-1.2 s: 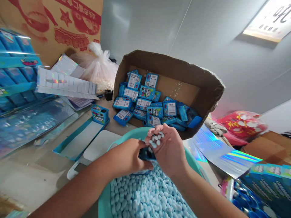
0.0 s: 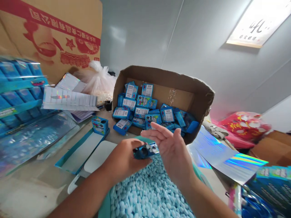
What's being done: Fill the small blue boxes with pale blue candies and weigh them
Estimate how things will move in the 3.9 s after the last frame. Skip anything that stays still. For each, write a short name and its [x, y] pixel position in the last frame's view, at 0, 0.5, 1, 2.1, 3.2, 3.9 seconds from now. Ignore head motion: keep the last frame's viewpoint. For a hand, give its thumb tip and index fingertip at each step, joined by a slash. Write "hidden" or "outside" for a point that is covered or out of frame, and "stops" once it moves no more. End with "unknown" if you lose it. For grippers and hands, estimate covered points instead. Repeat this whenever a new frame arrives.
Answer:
small blue candy box with round hole: [146, 151] [145, 145] [143, 149] [140, 147] [106, 130] [102, 147]
handful of pale blue candies: [149, 148] [145, 142] [147, 145] hidden hidden hidden
left hand: [152, 160]/[148, 155] [148, 155]/[150, 142] [151, 160]/[151, 148] [148, 155]/[152, 146] [110, 130]/[96, 106] [99, 146]/[104, 129]
right hand: [178, 125]/[152, 125] [152, 137]/[149, 139] [150, 141]/[145, 145] [149, 145]/[139, 149] [139, 163]/[136, 149] [135, 194]/[128, 182]

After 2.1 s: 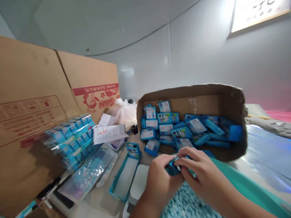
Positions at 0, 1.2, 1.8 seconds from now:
small blue candy box with round hole: [175, 167] [142, 154] [142, 170]
left hand: [187, 174]/[187, 164] [145, 154]/[130, 136] [140, 170]/[139, 153]
right hand: [184, 164]/[175, 169] [181, 186]/[173, 170] outside/[177, 210]

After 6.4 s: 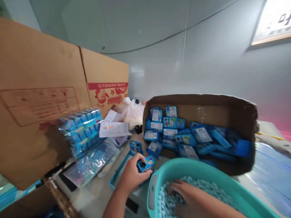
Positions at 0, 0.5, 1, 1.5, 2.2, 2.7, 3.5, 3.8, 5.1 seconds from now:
small blue candy box with round hole: [146, 164] [147, 171] [147, 171] [149, 165] [156, 162] [146, 169] [148, 172] stops
left hand: [149, 171]/[145, 163] [130, 152]/[130, 153] [126, 149]/[125, 146] [146, 174]/[148, 164] [150, 170]/[156, 160] [148, 180]/[146, 164] [123, 149]/[131, 149] [121, 148]/[130, 150] [133, 196]/[132, 167]
right hand: [182, 217]/[173, 203] [184, 209]/[181, 210] outside [180, 203]/[180, 199] [180, 203]/[179, 200] [180, 210]/[177, 200] [185, 208]/[185, 209] [181, 194]/[185, 199] [179, 194]/[185, 199]

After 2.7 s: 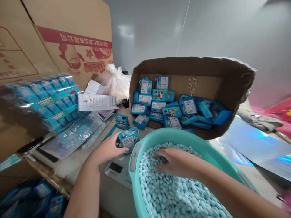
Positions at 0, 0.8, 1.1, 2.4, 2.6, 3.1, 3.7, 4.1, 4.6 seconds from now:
left hand: [130, 149]/[129, 135] [100, 122]/[112, 122] [97, 120]/[111, 122] [116, 162]/[117, 139] [117, 167]/[120, 142] [119, 170]/[121, 148] [116, 152]/[118, 137] [112, 137]/[117, 128] [122, 151]/[125, 133]
right hand: [158, 169]/[156, 161] [162, 167]/[162, 167] [160, 157]/[163, 161] [158, 157]/[163, 161] [158, 157]/[163, 161] [159, 159]/[161, 162] [158, 168]/[157, 167] [161, 173]/[159, 169] [159, 174]/[162, 174]

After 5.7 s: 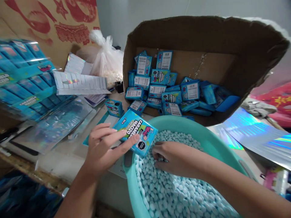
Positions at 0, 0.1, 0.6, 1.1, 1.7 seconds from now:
small blue candy box with round hole: [136, 131] [137, 132] [130, 129] [119, 130] [120, 130]
left hand: [126, 137]/[139, 136] [127, 137]/[139, 136] [123, 133]/[124, 122] [117, 139]/[113, 121] [115, 158]/[118, 154]

